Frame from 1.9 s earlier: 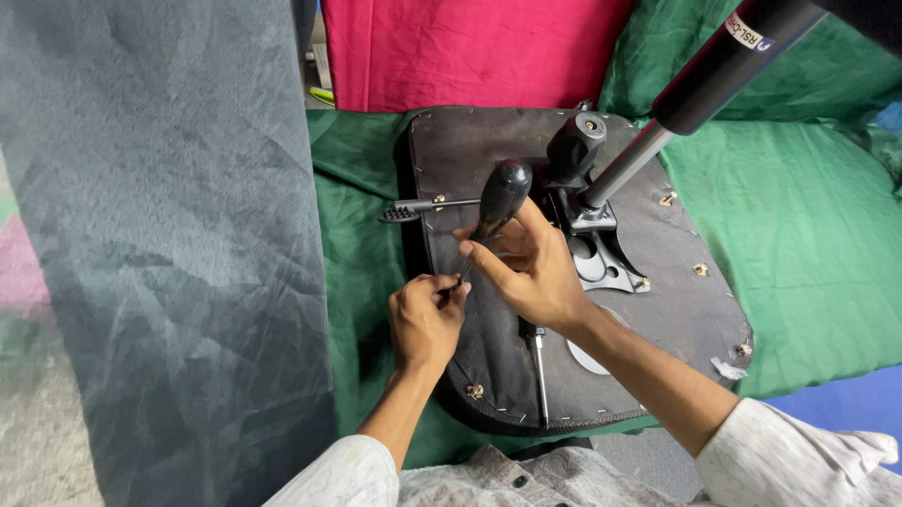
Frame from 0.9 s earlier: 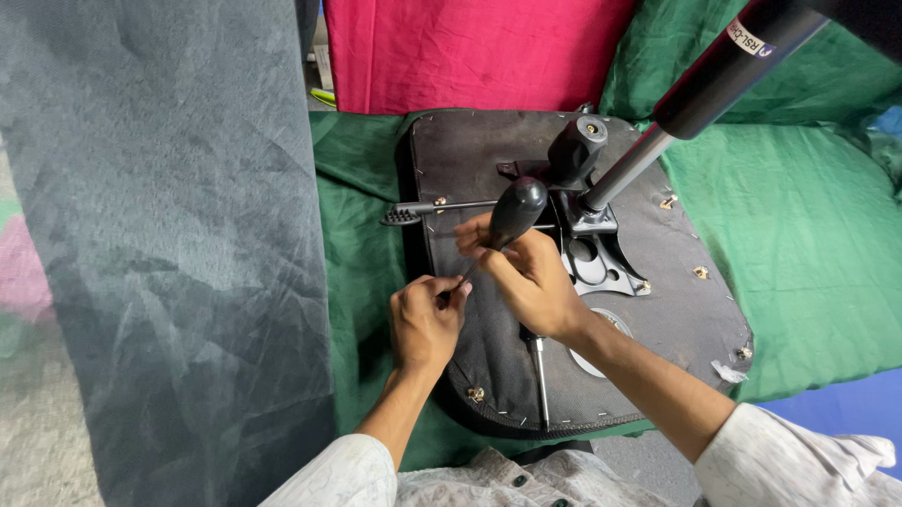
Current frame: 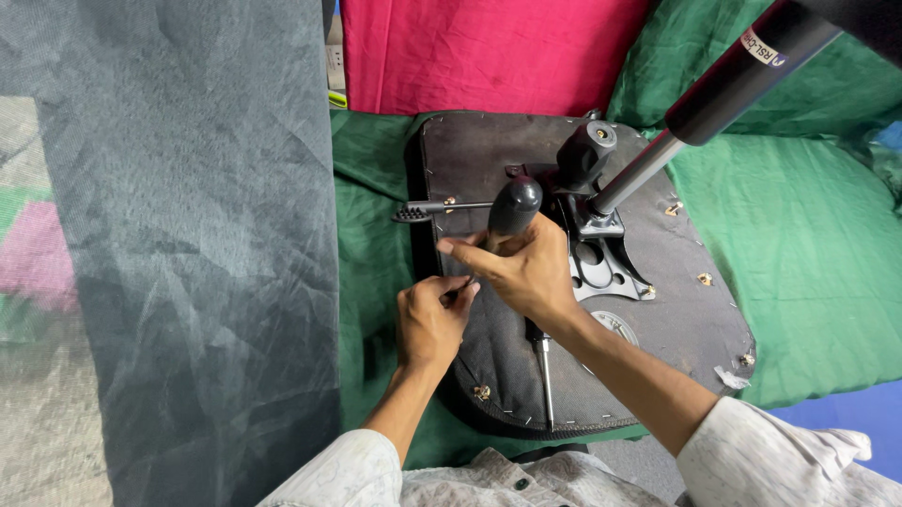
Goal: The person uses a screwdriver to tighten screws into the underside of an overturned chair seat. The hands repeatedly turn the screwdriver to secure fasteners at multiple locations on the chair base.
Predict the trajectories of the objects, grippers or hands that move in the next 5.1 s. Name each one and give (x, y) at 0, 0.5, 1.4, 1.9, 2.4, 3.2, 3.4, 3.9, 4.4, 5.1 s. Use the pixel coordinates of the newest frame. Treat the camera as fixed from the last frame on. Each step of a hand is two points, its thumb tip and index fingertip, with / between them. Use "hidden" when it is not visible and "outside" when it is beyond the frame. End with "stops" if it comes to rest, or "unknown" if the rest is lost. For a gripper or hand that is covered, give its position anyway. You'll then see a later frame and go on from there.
large black-handled screwdriver: (507, 223) (499, 207) (460, 228) (497, 209) (490, 205) (518, 213) (532, 204) (527, 203) (535, 199) (504, 211)
right hand: (449, 248)/(474, 254) (479, 248)/(477, 220) (443, 260)/(478, 243) (480, 245)/(471, 221) (466, 243)/(479, 234) (467, 235)/(486, 223) (491, 234)/(486, 216) (497, 238)/(484, 221) (502, 233)/(491, 220) (459, 244)/(481, 234)

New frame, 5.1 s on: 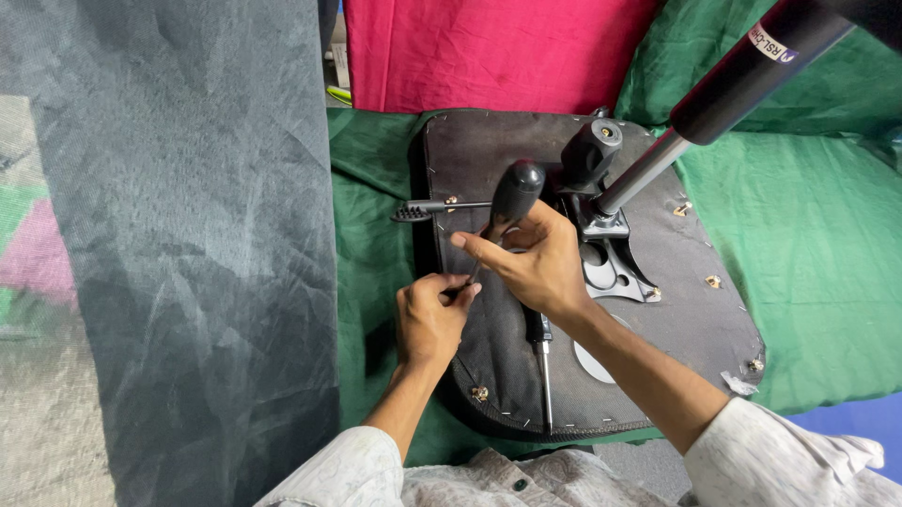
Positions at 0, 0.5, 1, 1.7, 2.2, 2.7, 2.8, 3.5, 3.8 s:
large black-handled screwdriver: (509, 210) (495, 198) (497, 219) (504, 209) (507, 205) (557, 192) (562, 194) (546, 212) (528, 217)
right hand: (464, 243)/(485, 233) (475, 245)/(473, 222) (463, 259)/(484, 229) (514, 252)/(505, 243) (506, 248)/(505, 236) (524, 220)/(527, 199) (527, 220)/(528, 200) (516, 242)/(510, 226) (489, 250)/(490, 237)

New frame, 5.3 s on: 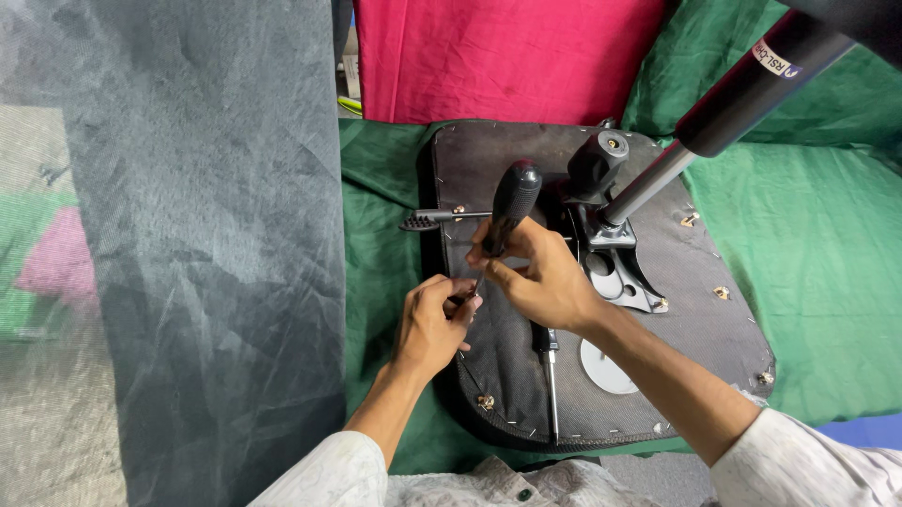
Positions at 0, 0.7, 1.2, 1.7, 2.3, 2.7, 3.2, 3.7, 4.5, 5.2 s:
large black-handled screwdriver: (507, 213) (509, 218) (522, 215) (511, 211) (506, 213) (517, 223) (533, 199) (531, 209) (514, 221) (527, 218)
right hand: (489, 265)/(484, 237) (481, 265)/(484, 246) (499, 245)/(497, 217) (486, 246)/(481, 229) (481, 253)/(480, 231) (477, 258)/(489, 242) (495, 230)/(502, 221) (491, 238)/(501, 228) (485, 253)/(492, 242) (483, 245)/(506, 239)

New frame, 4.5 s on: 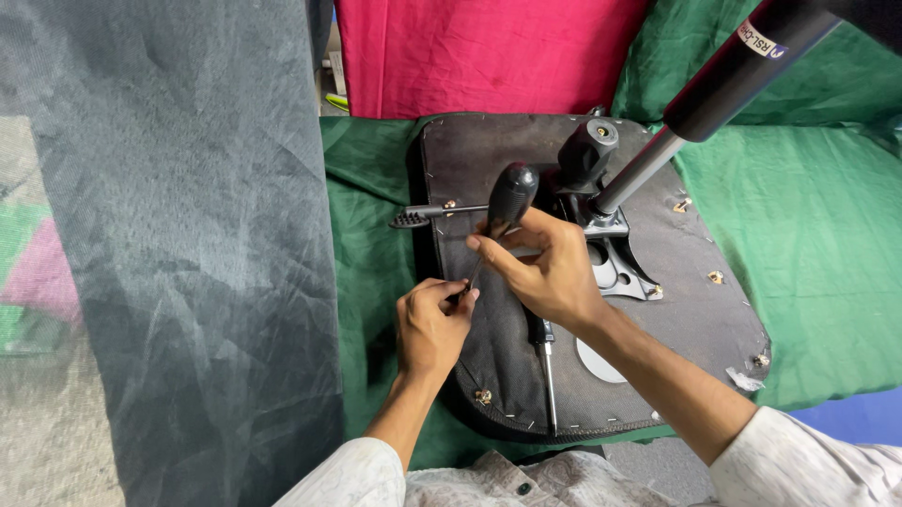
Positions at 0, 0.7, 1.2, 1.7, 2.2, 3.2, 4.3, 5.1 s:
large black-handled screwdriver: (506, 211) (519, 208) (590, 158) (570, 159) (541, 166) (519, 157) (515, 150) (503, 132)
small metal screw: (468, 287) (469, 287) (471, 304) (473, 321) stops
small metal screw: (450, 206) (450, 206) (450, 206) (455, 215) (460, 221) stops
left hand: (474, 291)/(464, 284) (476, 289)/(463, 289) (494, 234)/(487, 231) (475, 209)/(479, 181) (454, 226)/(458, 214) (454, 221)/(456, 215) stops
right hand: (478, 245)/(484, 233) (475, 237)/(498, 230) (547, 162)/(554, 163) (529, 164)/(535, 164) (506, 179)/(525, 156) (492, 178)/(511, 145) (492, 187)/(506, 140) (486, 172)/(510, 126)

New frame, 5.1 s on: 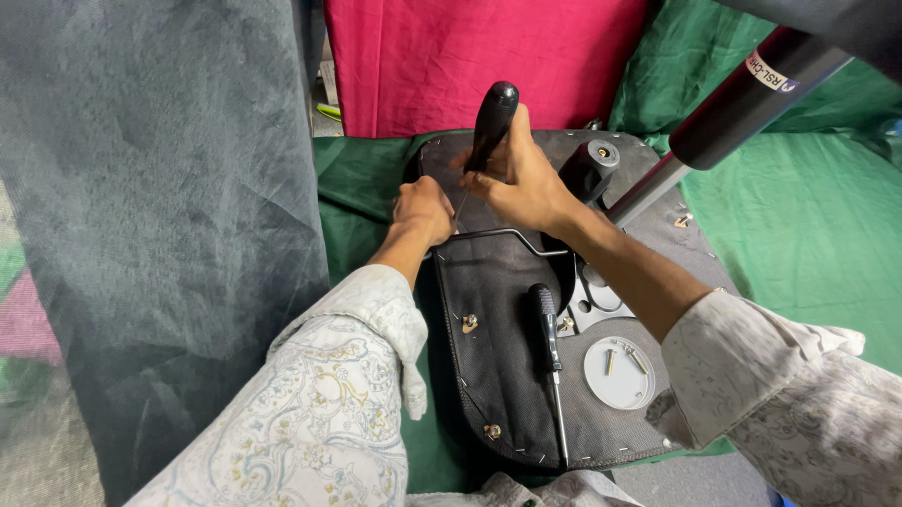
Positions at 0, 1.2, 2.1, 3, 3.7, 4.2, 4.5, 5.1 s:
large black-handled screwdriver: (486, 137) (484, 138) (489, 156) (477, 140) (484, 142) (502, 140) (504, 140) (483, 140)
left hand: (448, 221)/(451, 216) (444, 219)/(450, 214) (454, 223)/(440, 202) (459, 228)/(432, 201) (445, 217)/(445, 214) (455, 219)/(450, 209) (456, 225)/(449, 211) (454, 220)/(449, 220)
right hand: (473, 173)/(493, 132) (466, 178)/(467, 147) (445, 187)/(475, 176) (452, 174)/(457, 162) (452, 173)/(472, 158) (476, 177)/(478, 163) (477, 179)/(486, 168) (451, 178)/(475, 166)

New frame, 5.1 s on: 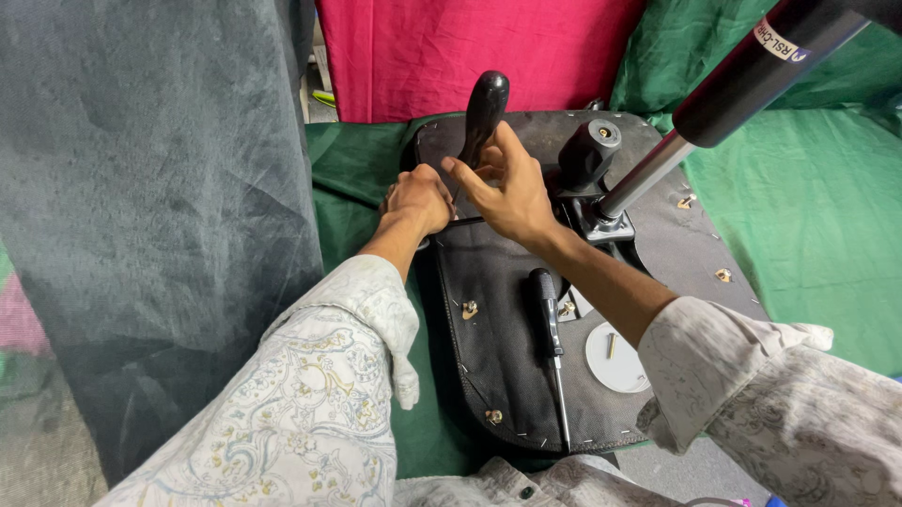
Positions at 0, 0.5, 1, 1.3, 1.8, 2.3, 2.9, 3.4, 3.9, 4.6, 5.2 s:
large black-handled screwdriver: (481, 124) (479, 121) (483, 130) (482, 131) (446, 129) (472, 112) (500, 109) (482, 109) (472, 113) (476, 125) (458, 131)
left hand: (452, 206)/(448, 206) (442, 203)/(442, 199) (456, 213)/(433, 193) (457, 219)/(449, 211) (450, 192)/(439, 190) (455, 209)/(440, 195) (452, 222)/(444, 206) (443, 194)/(434, 183) (450, 208)/(422, 181) (457, 216)/(443, 198) (448, 198)/(432, 186)
right hand: (448, 163)/(473, 151) (459, 156)/(456, 144) (446, 161)/(467, 157) (440, 155)/(464, 151) (437, 169)/(440, 155) (450, 154)/(462, 150) (472, 150)/(472, 137) (455, 152)/(460, 139) (452, 165)/(454, 135) (442, 166)/(468, 147) (444, 173)/(449, 156)

